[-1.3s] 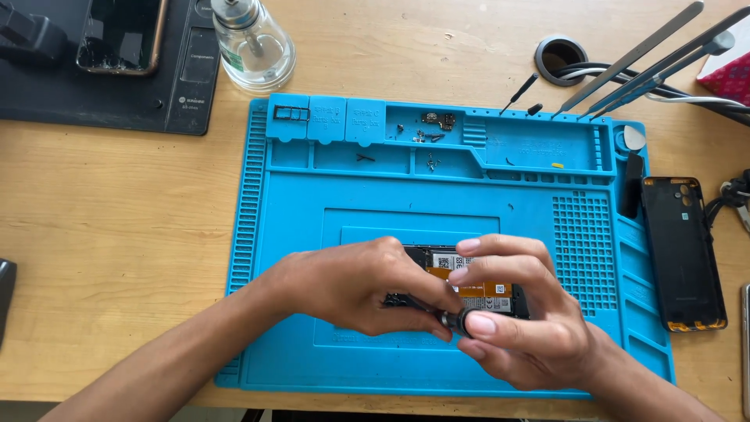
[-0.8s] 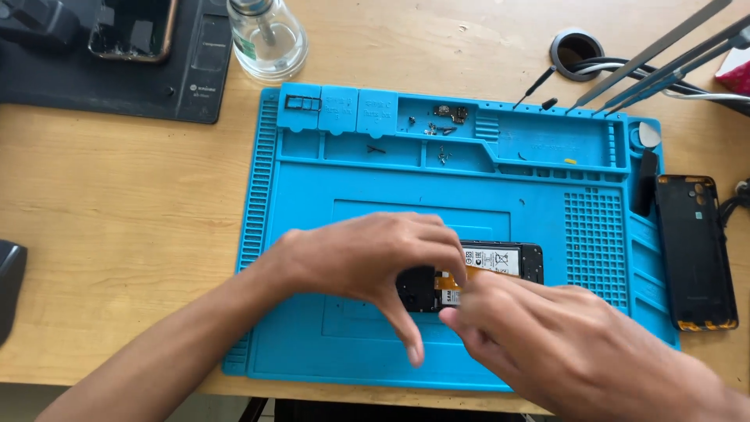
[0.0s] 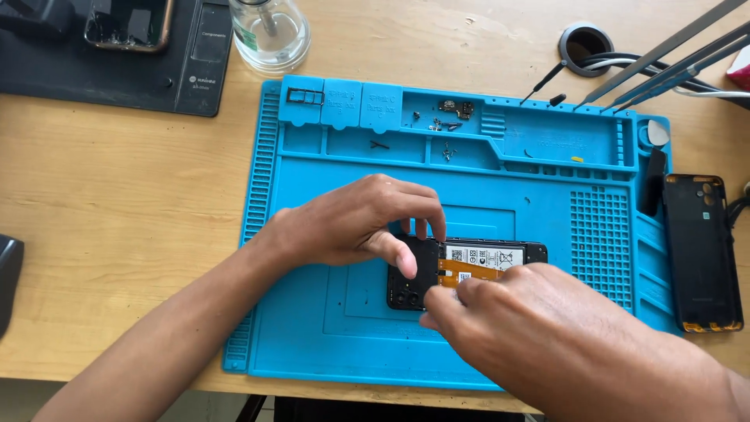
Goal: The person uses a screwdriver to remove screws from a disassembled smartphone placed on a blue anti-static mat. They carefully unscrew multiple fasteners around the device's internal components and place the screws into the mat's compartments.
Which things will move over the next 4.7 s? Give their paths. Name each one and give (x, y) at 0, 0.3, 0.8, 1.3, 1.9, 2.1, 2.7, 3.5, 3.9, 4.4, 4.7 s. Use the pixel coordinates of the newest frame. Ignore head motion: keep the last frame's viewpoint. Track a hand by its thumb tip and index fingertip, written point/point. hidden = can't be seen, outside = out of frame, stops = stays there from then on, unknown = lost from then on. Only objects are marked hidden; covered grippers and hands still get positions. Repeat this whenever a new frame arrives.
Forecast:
silver precision screwdriver with black cap: hidden hidden hidden hidden hidden hidden (463, 316) (572, 230) (641, 174) (625, 158) (632, 162)
left hand: (408, 274)/(437, 243) (409, 277)/(438, 248) (413, 280)/(436, 250) (425, 280)/(437, 251) (425, 329)/(450, 298) (431, 320)/(438, 307) (449, 328)/(485, 300) (446, 306)/(446, 295) (457, 213)/(455, 199) (445, 150)/(465, 141) (466, 142)/(481, 132)
right hand: (487, 329)/(466, 330) (420, 353)/(415, 296) (435, 364)/(437, 335) (509, 347)/(477, 361) (428, 354)/(463, 329) (503, 337)/(446, 324) (484, 342)/(434, 324) (537, 356)/(476, 321) (647, 175)/(656, 156) (630, 145)/(639, 152) (668, 151)/(643, 154)

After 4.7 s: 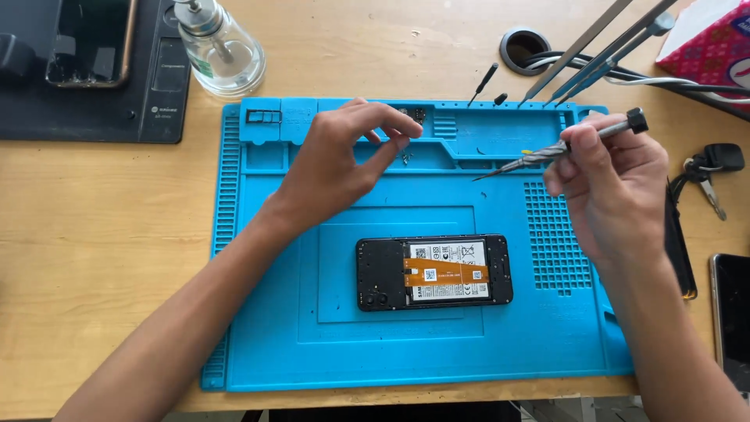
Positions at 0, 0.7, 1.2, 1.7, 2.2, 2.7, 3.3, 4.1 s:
silver precision screwdriver with black cap: (559, 149) (566, 156) (510, 246) (503, 243) (503, 252) (486, 263) (453, 254) (409, 244)
opened black smartphone with orange flex cable: (434, 272) (412, 278) (375, 288) stops
left hand: (411, 145)/(421, 134) (429, 326)/(434, 251) (440, 253)/(454, 252) (449, 267)/(456, 252) (445, 261)/(466, 256) (445, 272)/(466, 264) (437, 266)/(451, 268) (444, 262)/(421, 253)
right hand: (586, 136)/(568, 141) (541, 158)/(550, 143) (467, 263)/(482, 248) (455, 265)/(474, 242) (447, 275)/(479, 248) (425, 272)/(473, 261) (443, 270)/(494, 266) (396, 271)/(422, 228)

